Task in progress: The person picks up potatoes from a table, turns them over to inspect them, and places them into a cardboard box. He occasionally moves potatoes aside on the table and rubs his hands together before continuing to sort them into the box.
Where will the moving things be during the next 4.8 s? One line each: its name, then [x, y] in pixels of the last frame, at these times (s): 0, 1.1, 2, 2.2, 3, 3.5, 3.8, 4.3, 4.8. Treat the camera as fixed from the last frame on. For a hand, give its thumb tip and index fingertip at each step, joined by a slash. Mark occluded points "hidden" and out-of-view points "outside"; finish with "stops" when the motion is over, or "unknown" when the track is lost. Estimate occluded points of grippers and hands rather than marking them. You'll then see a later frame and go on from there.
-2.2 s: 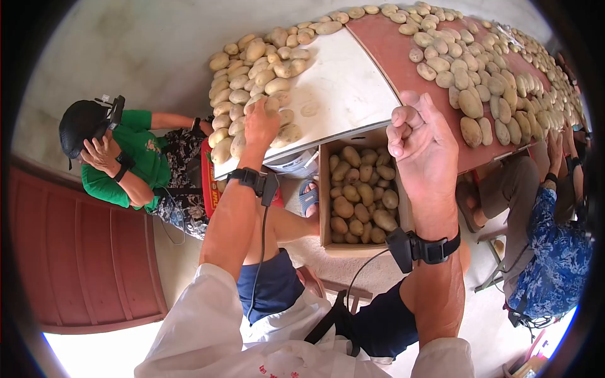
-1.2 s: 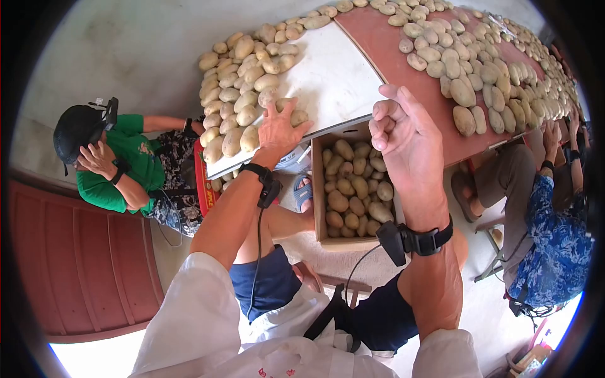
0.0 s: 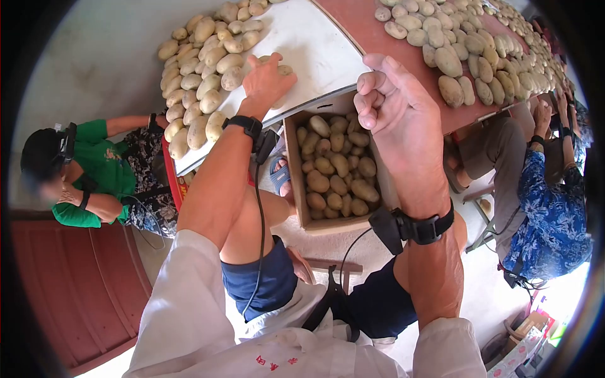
pale oblong potato: [283, 71] [340, 100] [277, 102] [268, 102] [271, 96] [336, 111] [348, 114] [336, 177] [336, 177]
rounded tan potato: [265, 61] [389, 104] [390, 101] [370, 111] [333, 118] stops
left hand: [292, 76]/[280, 58] [353, 83]/[376, 89] [311, 80]/[299, 101] [262, 51]/[268, 73] [271, 110]/[274, 87] [326, 137]/[330, 111] [323, 131]/[331, 115] [225, 72]/[219, 69] [242, 80]/[232, 65]
right hand: [398, 64]/[364, 64] [400, 79]/[377, 79] [402, 81]/[382, 80] [383, 106]/[372, 105] [400, 86]/[382, 81] [331, 136]/[327, 110] [346, 128]/[343, 112] [350, 151]/[352, 134] [349, 148]/[351, 133]

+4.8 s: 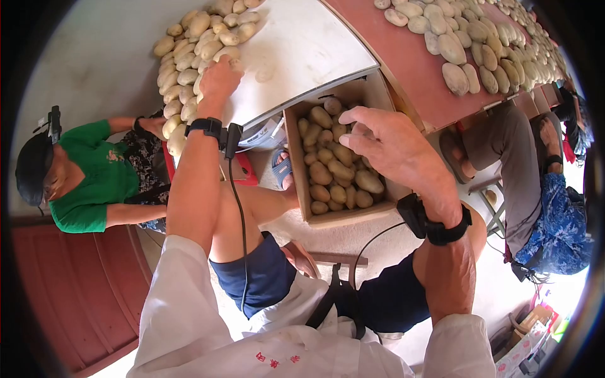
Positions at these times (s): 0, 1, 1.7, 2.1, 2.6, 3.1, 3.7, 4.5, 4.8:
pale oval potato: [233, 66] [337, 133] [336, 110] hidden hidden hidden hidden hidden hidden
small blemished potato: hidden hidden hidden hidden hidden hidden [352, 181] [330, 181] [327, 181]
left hand: [239, 73]/[228, 58] [338, 138]/[340, 124] [345, 86]/[322, 103] [337, 45]/[324, 75] [352, 44]/[345, 78] [277, 50]/[275, 78] [201, 46]/[211, 74] [159, 59]/[168, 78] [154, 61]/[165, 77]
right hand: [349, 139]/[351, 123] [362, 111]/[363, 100] [388, 98]/[385, 87] [344, 121]/[345, 109] [330, 124]/[333, 114] [322, 128]/[324, 113] [350, 187]/[353, 174] [322, 181]/[333, 179] [321, 173]/[334, 179]

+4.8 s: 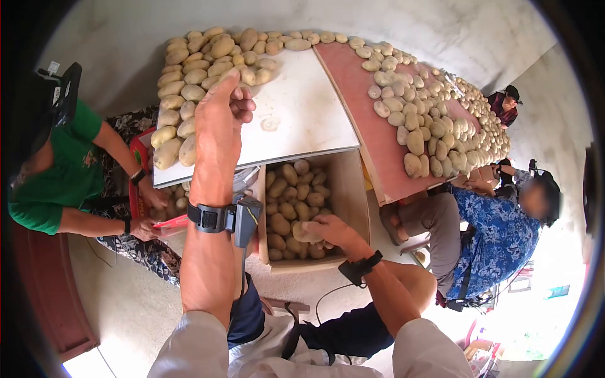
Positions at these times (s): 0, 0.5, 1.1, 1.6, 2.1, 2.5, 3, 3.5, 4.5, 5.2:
small blemished potato: [307, 232] [287, 121] [267, 119] stops
large long potato: [323, 237] [323, 237] [323, 237] [321, 235] [314, 235] [316, 167] [291, 122] stops
small brownish potato: hidden hidden hidden hidden hidden hidden hidden hidden [333, 128] [312, 119]
left hand: [234, 72]/[235, 93] [231, 73]/[232, 93] [229, 73]/[235, 85] [237, 70]/[241, 88] [240, 67]/[245, 85] [238, 66]/[245, 82] [227, 68]/[234, 82] [231, 63]/[237, 77] [255, 62]/[259, 75] [251, 64]/[254, 74]
right hand: [305, 224]/[308, 230] [296, 122]/[291, 121] [311, 201]/[308, 201] [322, 243]/[325, 236] [311, 237]/[321, 231] [323, 160]/[313, 154] [284, 132]/[302, 116] [300, 149]/[310, 136] [337, 142]/[336, 131] [284, 233]/[286, 224]

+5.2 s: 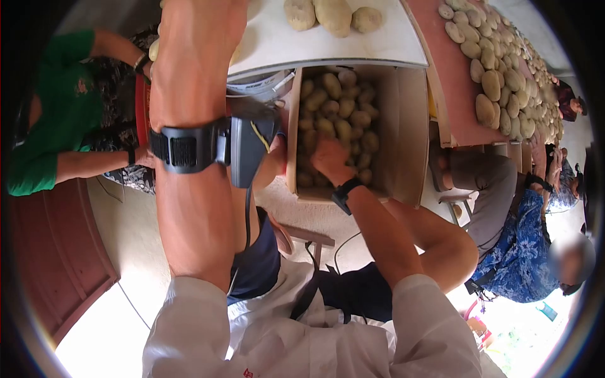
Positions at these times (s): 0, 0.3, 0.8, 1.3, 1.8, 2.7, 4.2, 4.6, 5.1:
round pinkish-tan potato: hidden [320, 139] [337, 143] [412, 35] [386, 20] stops
left hand: outside outside outside outside outside outside/[365, 13] [283, 171]/[300, 154] [320, 179]/[333, 162] [321, 165]/[332, 150]
right hand: [314, 154]/[317, 143] [311, 140]/[317, 129] [344, 140]/[335, 138] [411, 24]/[406, 27] [384, 17]/[398, 14] [508, 96]/[487, 74] [472, 80]/[470, 73] [549, 138]/[541, 118] [550, 144]/[535, 117]

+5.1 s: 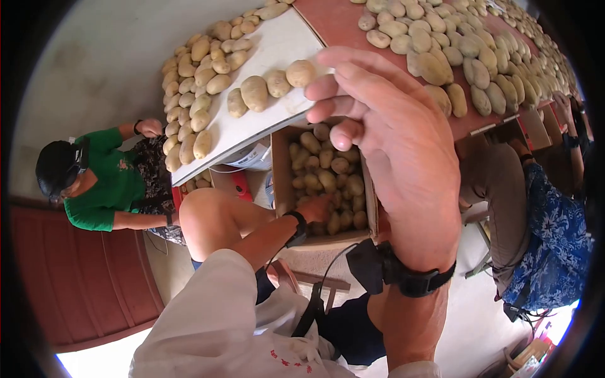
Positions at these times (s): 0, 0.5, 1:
left hand: [326, 215]/[334, 200] [327, 219]/[336, 207] [326, 228]/[340, 208]
right hand: [353, 65]/[325, 62] [347, 76]/[321, 69] [372, 72]/[344, 68]

